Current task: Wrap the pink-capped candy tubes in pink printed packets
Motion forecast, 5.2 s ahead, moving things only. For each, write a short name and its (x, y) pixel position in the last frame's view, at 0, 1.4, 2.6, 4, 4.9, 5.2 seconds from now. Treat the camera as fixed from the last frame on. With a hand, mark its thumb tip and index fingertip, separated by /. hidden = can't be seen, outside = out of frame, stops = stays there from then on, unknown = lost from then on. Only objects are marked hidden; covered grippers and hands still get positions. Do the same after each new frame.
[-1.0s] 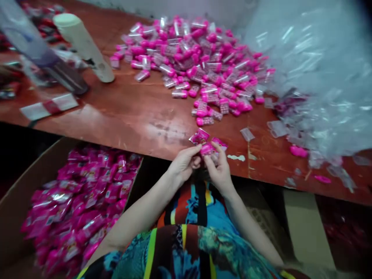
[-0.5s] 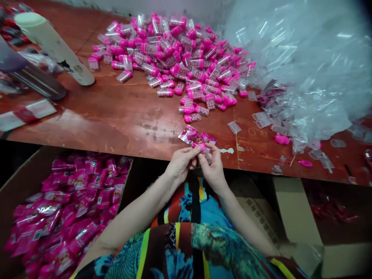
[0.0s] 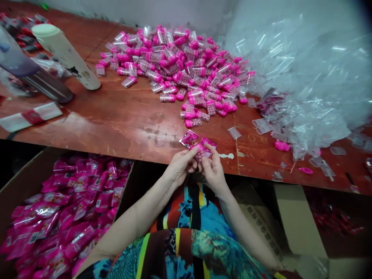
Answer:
pink-capped candy tube in pink printed packet: (201, 151) (198, 152) (131, 129) (124, 128) stops
pink-capped candy tube: (194, 122) (194, 122) (194, 122) (210, 127) (220, 143) (211, 144)
pink printed packet: hidden hidden (198, 149) (195, 133) stops
left hand: (204, 145)/(199, 159) (203, 147)/(195, 161) (136, 133)/(126, 126) (191, 134)/(196, 133) (202, 130)/(192, 141) (203, 133)/(198, 141)
right hand: (200, 156)/(201, 144) (199, 157)/(198, 146) (203, 135)/(197, 135) (203, 126)/(206, 125) (221, 136)/(218, 136) (212, 146)/(209, 142)

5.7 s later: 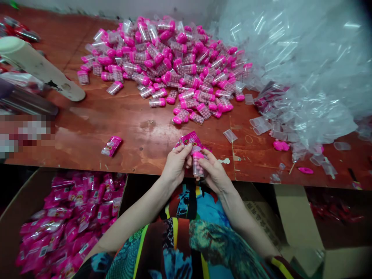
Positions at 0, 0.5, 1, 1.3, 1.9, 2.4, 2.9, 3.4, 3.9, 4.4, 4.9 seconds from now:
pink-capped candy tube: (198, 164) (210, 149) (209, 150) (208, 148) (205, 157) (204, 155) (202, 155) (197, 154) (171, 145) (121, 135) (121, 135)
pink printed packet: (189, 143) (195, 146) (195, 150) (197, 151) (195, 150) (196, 150) (195, 152) (195, 152) (171, 145) (121, 135) (121, 135)
left hand: (198, 142)/(191, 154) (201, 147)/(194, 157) (202, 149)/(194, 160) (197, 145)/(191, 155) (195, 143)/(189, 154) (196, 143)/(190, 155) (202, 148)/(194, 164) (205, 150)/(195, 168) (173, 139)/(177, 154) (196, 155)/(196, 154) (194, 152)/(194, 154)
right hand: (198, 157)/(197, 153) (201, 149)/(208, 138) (198, 148)/(204, 140) (202, 148)/(205, 141) (206, 151)/(206, 150) (205, 151)/(205, 147) (196, 156)/(199, 147) (199, 158)/(198, 147) (201, 151)/(197, 144) (205, 154)/(201, 152) (201, 153)/(208, 145)

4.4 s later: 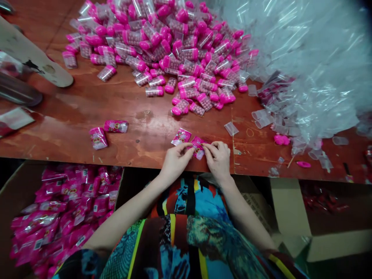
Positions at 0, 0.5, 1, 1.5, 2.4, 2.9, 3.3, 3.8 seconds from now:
pink printed packet: (198, 145) (200, 143) (203, 142) (211, 136) (200, 141) (192, 136) (177, 133) (176, 134)
left hand: (195, 149)/(195, 148) (194, 145)/(193, 148) (195, 140)/(196, 145) (200, 150)/(202, 151) (207, 143)/(195, 155) (201, 136)/(192, 149) (178, 128)/(171, 142) (177, 129)/(170, 142)
right hand: (204, 147)/(200, 145) (201, 146)/(207, 138) (207, 139)/(209, 132) (214, 140)/(216, 128) (202, 143)/(205, 134) (199, 138)/(195, 134) (220, 116)/(218, 114) (192, 116)/(193, 107)

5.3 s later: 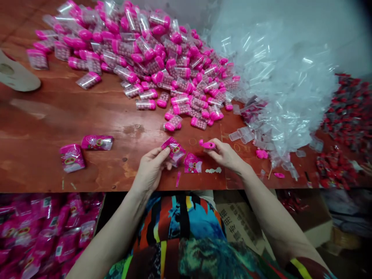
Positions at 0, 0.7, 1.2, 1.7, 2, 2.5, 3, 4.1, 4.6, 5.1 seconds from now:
pink printed packet: (173, 150) (207, 175) (169, 161) (166, 163) (167, 156) (181, 154) (186, 155) (191, 161) (146, 158) (103, 156)
pink-capped candy tube: (208, 145) (204, 160) (211, 162) (218, 163) (222, 165) (207, 166) (196, 166) (195, 164) (146, 158) (103, 156)
left hand: (177, 148)/(172, 154) (205, 178)/(206, 182) (172, 165)/(169, 166) (169, 166)/(166, 166) (172, 157)/(169, 164) (179, 150)/(178, 159) (189, 153)/(190, 164) (202, 163)/(194, 180) (154, 153)/(162, 165) (195, 169)/(193, 169)
right hand: (204, 151)/(204, 150) (204, 161)/(199, 152) (208, 167)/(205, 168) (207, 167)/(206, 167) (214, 167)/(214, 161) (206, 161)/(201, 152) (196, 165)/(197, 153) (194, 169)/(195, 154) (193, 163)/(186, 158) (199, 158)/(197, 162)

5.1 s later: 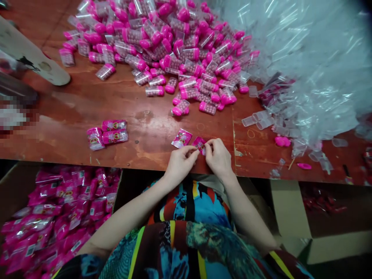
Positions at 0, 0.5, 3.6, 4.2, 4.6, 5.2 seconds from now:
pink printed packet: (199, 144) (198, 140) (237, 160) (208, 148) (130, 134) (131, 135)
pink-capped candy tube: (208, 109) (208, 109) (237, 160) (208, 148) (130, 134) (131, 135)
left hand: (201, 152)/(198, 152) (205, 141)/(194, 156) (258, 176)/(243, 181) (222, 155)/(210, 143) (135, 132)/(125, 123) (208, 146)/(198, 156)
right hand: (206, 143)/(204, 148) (200, 142)/(205, 139) (239, 175)/(236, 162) (208, 163)/(210, 154) (206, 147)/(204, 145) (206, 146)/(210, 141)

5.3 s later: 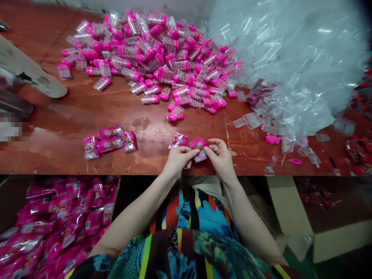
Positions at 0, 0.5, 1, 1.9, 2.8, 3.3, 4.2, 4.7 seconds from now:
pink printed packet: (198, 145) (208, 141) (190, 133) (167, 133) (184, 139) (185, 139) (189, 148) (187, 149)
pink-capped candy tube: (177, 112) (177, 112) (177, 112) (188, 123) (193, 150) (192, 154) stops
left hand: (202, 149)/(193, 160) (198, 144)/(194, 137) (196, 128)/(190, 141) (163, 132)/(162, 135) (189, 134)/(187, 150) (193, 138)/(188, 155) (199, 147)/(191, 157) (195, 149)/(189, 159)
right hand: (202, 147)/(205, 143) (211, 141)/(212, 135) (194, 134)/(192, 131) (186, 126)/(186, 124) (188, 158)/(194, 143) (192, 156)/(195, 143) (191, 158)/(194, 146) (185, 160)/(190, 149)

